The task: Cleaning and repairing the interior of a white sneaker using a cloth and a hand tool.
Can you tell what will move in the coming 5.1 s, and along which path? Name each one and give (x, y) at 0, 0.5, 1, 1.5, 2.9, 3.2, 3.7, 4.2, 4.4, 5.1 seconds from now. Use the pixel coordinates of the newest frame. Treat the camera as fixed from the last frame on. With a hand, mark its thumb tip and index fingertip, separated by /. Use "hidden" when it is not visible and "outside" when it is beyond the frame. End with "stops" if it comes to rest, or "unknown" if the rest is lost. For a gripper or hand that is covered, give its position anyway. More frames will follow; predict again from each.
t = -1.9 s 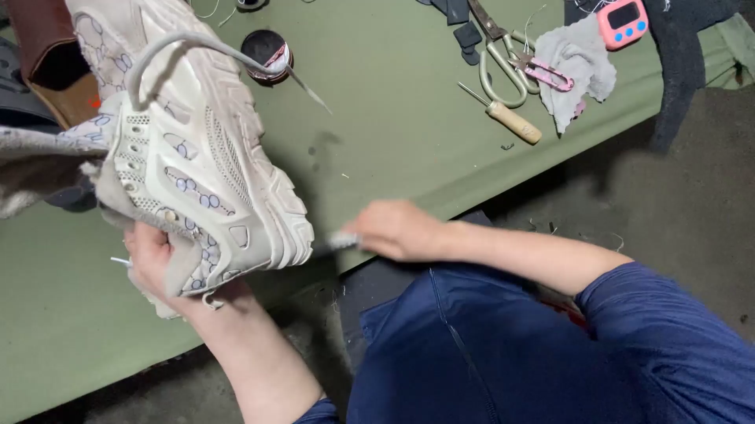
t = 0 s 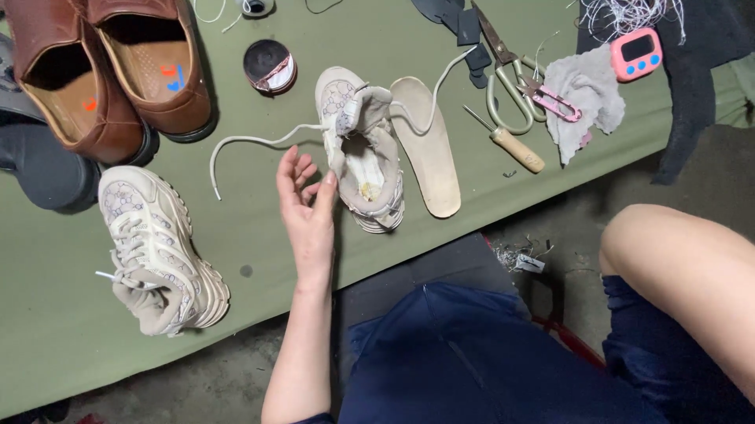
white sneaker with loose laces: (360, 147) (358, 152) (357, 152) (358, 157) (375, 162) (377, 158) (377, 158) (369, 164) (365, 153) (342, 169)
grey and purple cloth: (586, 94) (586, 94) (586, 94) (586, 94) (592, 97) (582, 91) (457, 53) (335, 83) (387, 52) (393, 45)
left hand: (333, 175)/(292, 149) (354, 170)/(304, 134) (339, 177)/(314, 145) (340, 163)/(356, 169) (379, 227)/(352, 180) (366, 202)/(354, 172) (350, 208)/(307, 168) (368, 177)/(328, 147) (361, 176)/(330, 144) (299, 192)/(298, 161)

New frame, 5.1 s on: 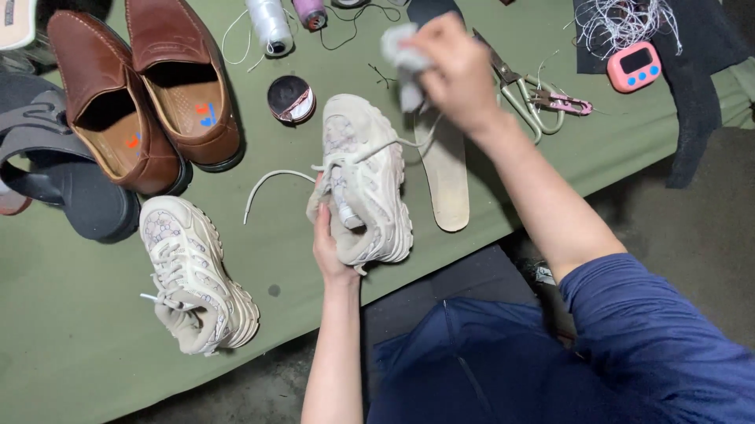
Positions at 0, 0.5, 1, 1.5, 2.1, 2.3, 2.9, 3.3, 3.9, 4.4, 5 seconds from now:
white sneaker with loose laces: (363, 179) (331, 186) (329, 197) (328, 190) (370, 188) (374, 193) (356, 175) (370, 178) (341, 179) (355, 182) (353, 193)
grey and purple cloth: (407, 62) (410, 165) (414, 160) (414, 160) (375, 130) (392, 120) (414, 209) (393, 172) (423, 243) (397, 193) (381, 212)
left hand: (324, 203)/(321, 175) (283, 211)/(293, 186) (286, 225)/(301, 195) (289, 222)/(303, 190) (312, 200)/(332, 176) (323, 202)/(331, 174) (307, 200)/(322, 174) (315, 193)/(333, 169) (296, 201)/(310, 176) (348, 200)/(321, 179) (363, 197)/(330, 167)
right hand: (427, 71)/(405, 45) (406, 146)/(397, 137) (425, 41)/(427, 46) (433, 90)/(433, 64) (401, 130)/(385, 116) (397, 143)/(393, 122) (401, 200)/(394, 180) (401, 188)/(380, 162) (423, 208)/(407, 200) (391, 202)/(378, 176) (361, 175)/(350, 162)

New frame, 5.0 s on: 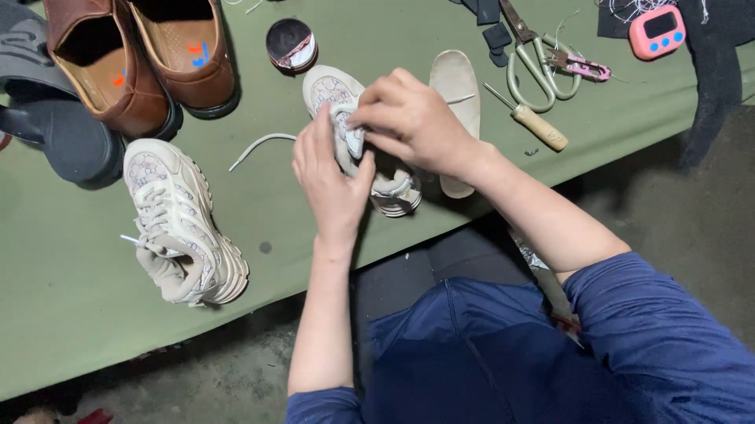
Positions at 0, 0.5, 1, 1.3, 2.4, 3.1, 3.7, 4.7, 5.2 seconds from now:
white sneaker with loose laces: (354, 139) (362, 135) (360, 130) (371, 103) (357, 103) (349, 102) (361, 113) (325, 142) (329, 138)
grey and purple cloth: (383, 159) (454, 165) (468, 142) (424, 118) (426, 75) (389, 143) (490, 66) (361, 135) (408, 110)
left hand: (364, 149)/(330, 112) (363, 149)/(332, 127) (394, 177)/(378, 167) (420, 156)/(403, 139) (289, 142)/(296, 110) (284, 167)/(312, 124) (291, 168)/(315, 136) (278, 157)/(299, 133) (332, 153)/(319, 139)
right hand: (364, 120)/(353, 103) (476, 156)/(463, 138) (494, 136)/(484, 121) (450, 167)/(429, 142) (423, 99)/(418, 67) (365, 150)/(368, 107) (465, 54)/(464, 36) (368, 145)/(360, 132) (394, 120)/(398, 92)

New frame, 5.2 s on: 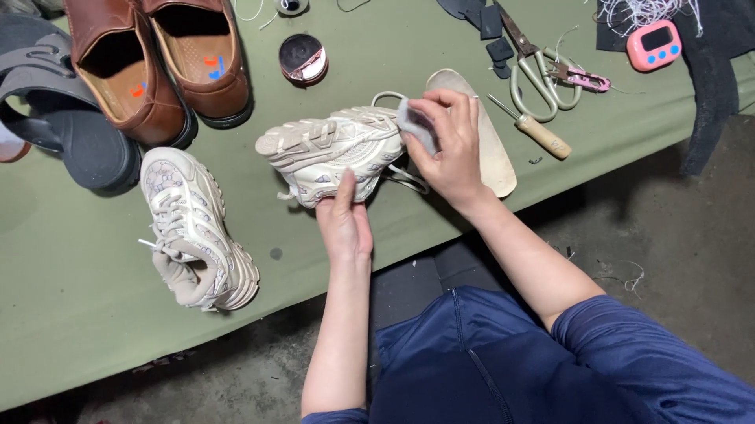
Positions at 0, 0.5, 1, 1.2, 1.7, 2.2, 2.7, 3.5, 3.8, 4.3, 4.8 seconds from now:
white sneaker with loose laces: (340, 151) (335, 154) (330, 153) stops
grey and purple cloth: (416, 124) (434, 131) (424, 123) (412, 116) (406, 114) (401, 115) (404, 122) (401, 128) (400, 133) (378, 174) (378, 174)
left hand: (342, 165)/(330, 152) (349, 164)/(341, 151) (349, 158)/(334, 146) (346, 160)/(336, 144) (342, 160)/(331, 142) (343, 161)/(338, 144) (345, 161)/(337, 146) (348, 161)/(337, 144) (348, 161)/(337, 143) (348, 163)/(339, 144) (347, 163)/(344, 147)
right hand: (403, 134)/(407, 108) (351, 146)/(356, 146) (344, 141)/(353, 137) (343, 125)/(352, 132) (338, 131)/(346, 131) (344, 123)/(351, 124) (337, 129)/(351, 129) (345, 126)/(356, 126) (355, 118)/(361, 121) (344, 136)/(352, 132) (350, 136)/(359, 121)

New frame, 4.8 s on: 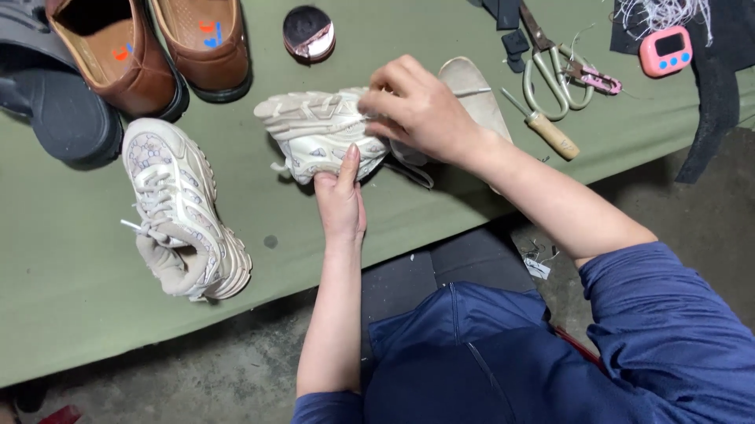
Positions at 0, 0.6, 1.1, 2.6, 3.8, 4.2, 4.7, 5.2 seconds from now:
white sneaker with loose laces: (334, 132) (332, 131) (352, 128) (358, 127) (356, 122) (350, 127) (365, 122) (355, 119)
grey and purple cloth: (408, 153) (408, 153) (408, 153) (408, 153) (447, 132) (359, 108) (320, 135) (353, 123)
left hand: (354, 145)/(351, 129) (351, 137)/(343, 120) (361, 134)/(358, 124) (361, 146)/(344, 127) (358, 142)/(341, 125) (314, 150)/(336, 121) (312, 151)/(334, 124) (320, 151)/(337, 126)
right hand: (363, 116)/(373, 100) (355, 114)/(361, 120) (382, 100)/(394, 102) (571, 12)/(594, 30) (459, 132)/(455, 116) (362, 160)/(339, 139) (346, 169)/(331, 164) (382, 168)/(367, 163)

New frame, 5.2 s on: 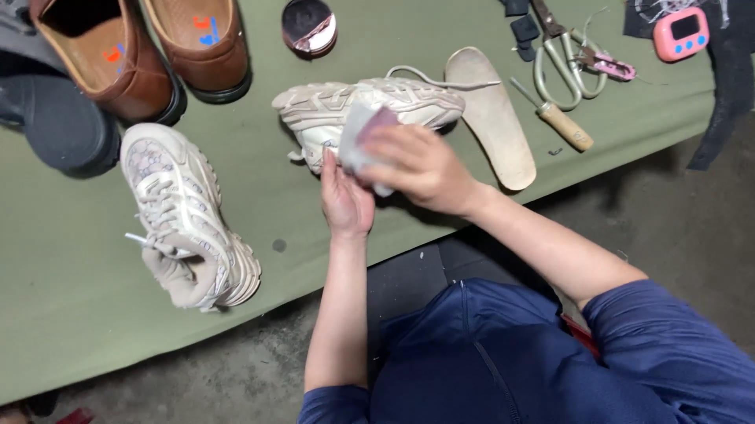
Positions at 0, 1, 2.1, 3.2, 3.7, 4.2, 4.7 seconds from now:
white sneaker with loose laces: (360, 118) (376, 64) (396, 95) (411, 113) (404, 110) (400, 112) (397, 100)
grey and purple cloth: (369, 132) (476, 52) (515, 83) (495, 98) (495, 65) (478, 116) (447, 178)
left hand: (325, 152)/(341, 125) (331, 121)/(341, 96) (380, 172)/(357, 165) (388, 158)/(376, 149) (401, 144)/(387, 145) (391, 123)/(376, 137) (379, 126)/(386, 123)
right hand: (391, 169)/(376, 164) (472, 102)/(458, 101) (467, 79)/(482, 57) (462, 71)/(494, 84) (478, 49)/(489, 38) (465, 120)/(474, 86) (439, 179)/(433, 160)

